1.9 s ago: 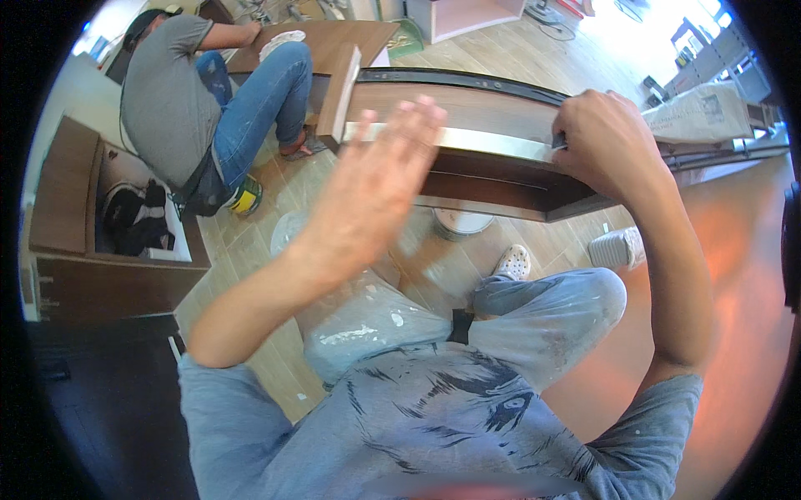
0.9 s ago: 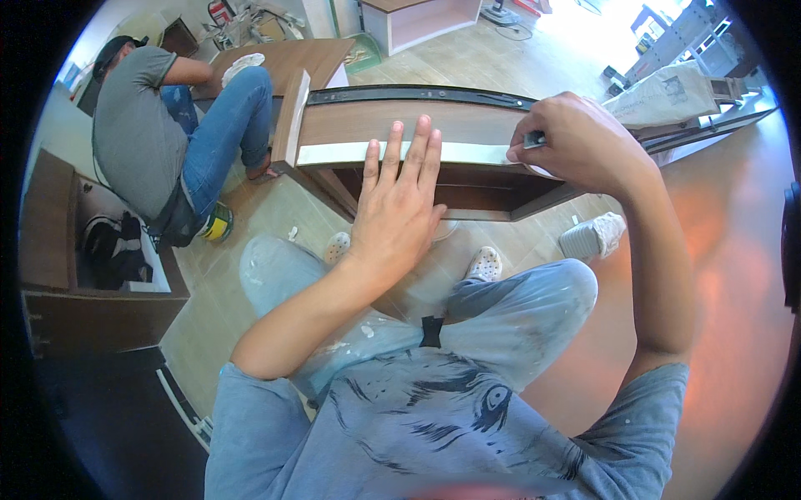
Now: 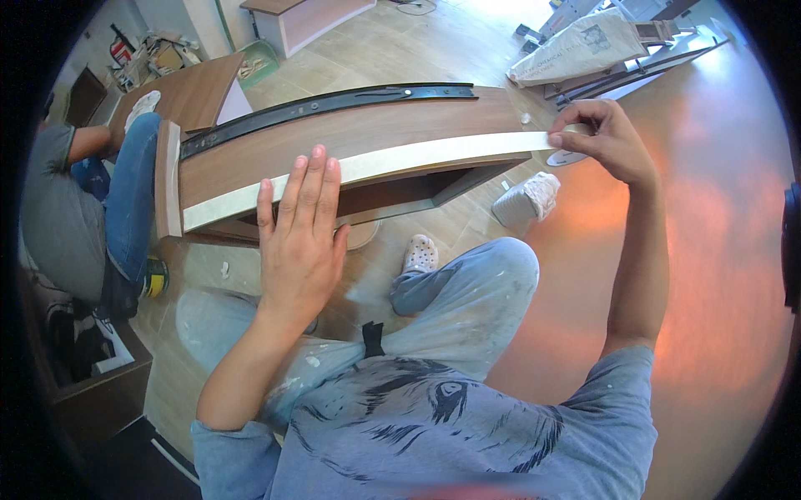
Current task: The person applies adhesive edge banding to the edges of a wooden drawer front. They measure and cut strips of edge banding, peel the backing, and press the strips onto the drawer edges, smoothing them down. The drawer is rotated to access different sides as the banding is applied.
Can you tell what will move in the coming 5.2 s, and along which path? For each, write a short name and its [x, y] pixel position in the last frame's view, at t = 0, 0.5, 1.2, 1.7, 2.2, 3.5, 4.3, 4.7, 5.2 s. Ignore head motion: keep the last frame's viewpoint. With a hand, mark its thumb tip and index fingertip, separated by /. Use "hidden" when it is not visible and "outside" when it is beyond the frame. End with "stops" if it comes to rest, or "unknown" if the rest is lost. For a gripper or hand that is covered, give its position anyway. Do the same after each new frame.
roll of cream masking tape: [571, 145] [548, 154] [546, 154] [545, 155] [541, 152] [533, 146] [551, 137] [555, 136] [557, 135]
small utility knife: hidden hidden hidden hidden hidden [529, 201] [526, 196] [530, 167] [524, 152]
left hand: [341, 230]/[333, 161] [336, 229]/[330, 163] [332, 228]/[331, 162] [337, 232]/[331, 163] [437, 223]/[431, 151] [551, 137]/[534, 96] [564, 138]/[567, 132] stops
right hand: [553, 140]/[556, 137] [531, 150]/[533, 147] [529, 150]/[531, 147] [528, 151]/[530, 148] [525, 145]/[526, 140] [518, 199]/[508, 196] [528, 198]/[523, 178] [532, 181]/[529, 168] [523, 166]/[533, 162]

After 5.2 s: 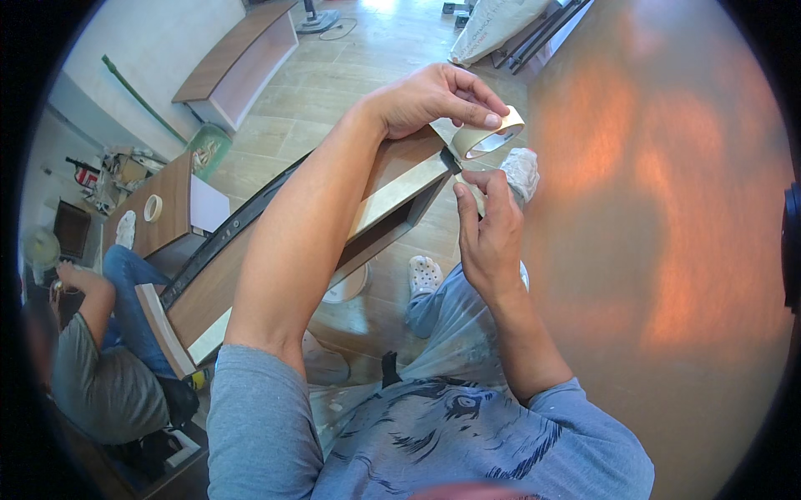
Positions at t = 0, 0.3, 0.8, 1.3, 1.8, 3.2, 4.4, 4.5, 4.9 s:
wooden drawer with metal slides: [355, 225] [355, 225] [355, 225] [355, 225] [355, 225] [355, 225] [355, 225] [288, 247] [288, 253]
roll of cream masking tape: [489, 131] [488, 132] [489, 133] [488, 129] [488, 125] [437, 44] [166, 428] [208, 385] [202, 350]
small utility knife: [457, 170] [454, 167] [455, 163] [452, 160] [451, 158] [474, 140] [492, 167] [483, 160] [467, 151]
left hand: [493, 127]/[499, 115] [494, 129]/[499, 115] [496, 129]/[502, 115] [493, 131]/[497, 116] [492, 124]/[499, 109] [438, 29]/[433, 17] [187, 414]/[155, 401] [235, 366]/[197, 352] [258, 319]/[238, 317]
right hand: [461, 185]/[470, 176] [460, 184]/[472, 179] [465, 180]/[475, 176] [458, 175]/[468, 172] [457, 175]/[469, 171] [455, 152]/[455, 139] [454, 182]/[458, 152] [443, 184]/[444, 158] [425, 189]/[429, 168]

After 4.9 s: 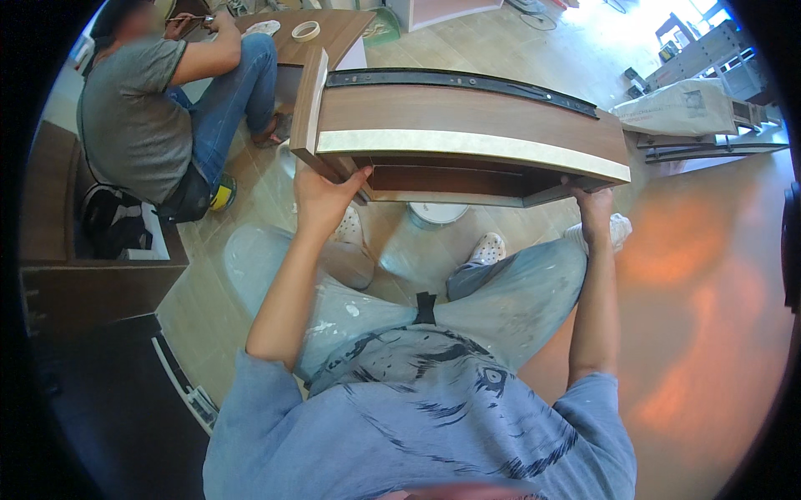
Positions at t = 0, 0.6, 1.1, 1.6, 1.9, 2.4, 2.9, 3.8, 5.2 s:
wooden drawer with metal slides: [457, 140] [454, 153] [448, 169] [443, 187] [445, 189] [440, 188] [443, 190] [441, 188] [449, 188]
roll of cream masking tape: [287, 159] [285, 134] [307, 147] [321, 157] [320, 167] hidden hidden hidden hidden
small utility knife: [609, 184] [598, 163] [567, 156] [539, 167] [540, 180] [559, 187] [544, 187] [579, 169] hidden
left hand: [370, 173]/[346, 158] [342, 134]/[327, 130] [354, 143]/[338, 145] [364, 152]/[349, 152] [367, 155]/[350, 160] [341, 165]/[355, 181] [355, 162]/[369, 174] [289, 144]/[314, 144] [262, 195]/[287, 189]
right hand: [561, 186]/[572, 174] [570, 161]/[575, 168] [546, 162]/[556, 173] [524, 169]/[533, 172] [520, 187]/[528, 183] [544, 180]/[538, 191] [529, 196]/[520, 201] [574, 180]/[560, 182] [626, 207]/[612, 196]

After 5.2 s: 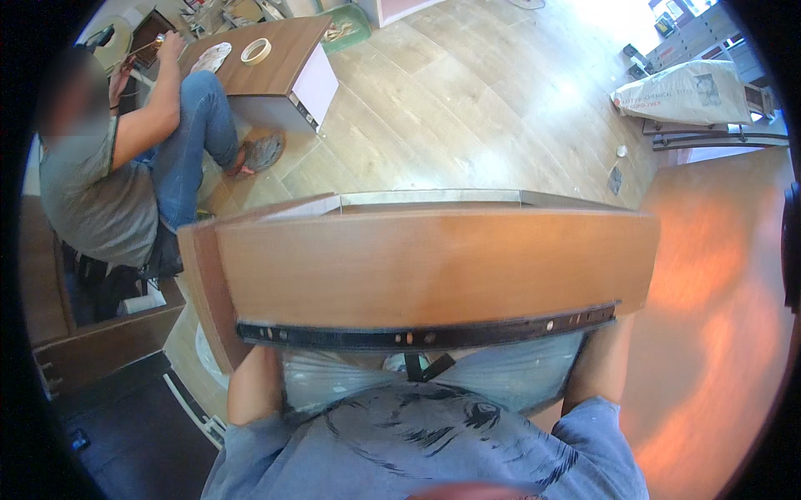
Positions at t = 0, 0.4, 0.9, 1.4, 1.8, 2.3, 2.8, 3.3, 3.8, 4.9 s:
wooden drawer with metal slides: [425, 269] [431, 200] [426, 179] [422, 173] [424, 189] [429, 181] [427, 185] [431, 171] [462, 215] [441, 214]
roll of cream masking tape: hidden hidden hidden hidden hidden hidden hidden [136, 274] [187, 244] [196, 219]
small utility knife: hidden hidden hidden hidden hidden hidden hidden [642, 178] [662, 201] [678, 204]
left hand: [230, 265]/[257, 249] [246, 212]/[272, 199] [239, 172]/[268, 151] [233, 169]/[261, 144] [226, 180]/[254, 154] [230, 180]/[243, 155] [224, 188]/[239, 161] [144, 271]/[144, 236] [225, 222]/[211, 192] [227, 195]/[240, 192]
right hand: [642, 240]/[625, 223] [636, 190]/[620, 176] [598, 164]/[584, 154] [603, 160]/[584, 150] [601, 172]/[585, 163] [606, 157]/[589, 145] [607, 154]/[592, 143] [637, 159]/[619, 143] [636, 177]/[632, 183] [647, 205]/[649, 205]

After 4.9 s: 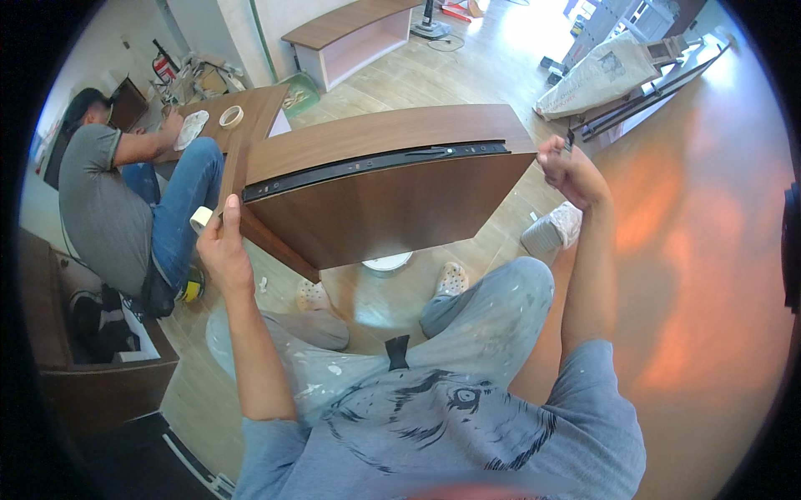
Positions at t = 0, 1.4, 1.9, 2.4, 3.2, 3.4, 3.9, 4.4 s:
wooden drawer with metal slides: [378, 185] [361, 189] stops
roll of cream masking tape: [205, 221] [275, 235] [297, 226] [303, 265] [316, 276] [307, 274] [260, 278] [227, 260]
small utility knife: [568, 142] [323, 220] [407, 168] [378, 189] [338, 201] [328, 213] [312, 155] [284, 99]
left hand: [232, 199]/[238, 206] [319, 295]/[267, 241] [326, 265]/[327, 252] [246, 262]/[284, 238] [339, 303]/[254, 256] [347, 302]/[309, 285] [289, 270]/[276, 295] [237, 243]/[219, 233]
right hand: [542, 153]/[546, 155] [310, 261]/[249, 214] [354, 223]/[322, 148] [347, 248]/[286, 219] [319, 249]/[319, 239] [313, 256]/[313, 245] [285, 192]/[291, 186] [263, 128]/[269, 128]

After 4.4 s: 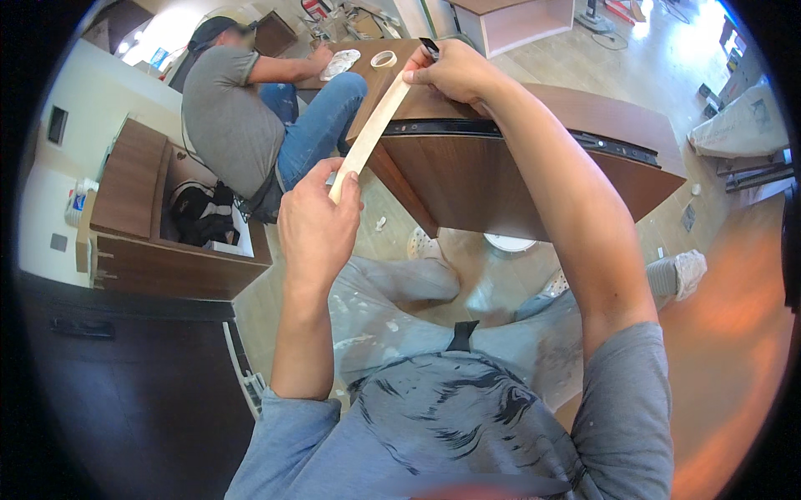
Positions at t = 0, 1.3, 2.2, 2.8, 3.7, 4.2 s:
roll of cream masking tape: [338, 187] [299, 280] [309, 273] [311, 276] [308, 276] hidden
small utility knife: [429, 49] [389, 42] [384, 39] [401, 37] stops
left hand: [351, 174]/[336, 160] [328, 261]/[323, 264] stops
right hand: [404, 73]/[411, 74] [395, 77]/[389, 68] [388, 66]/[390, 59] [396, 65]/[396, 64] [398, 60]/[400, 57] [385, 74]/[388, 67]

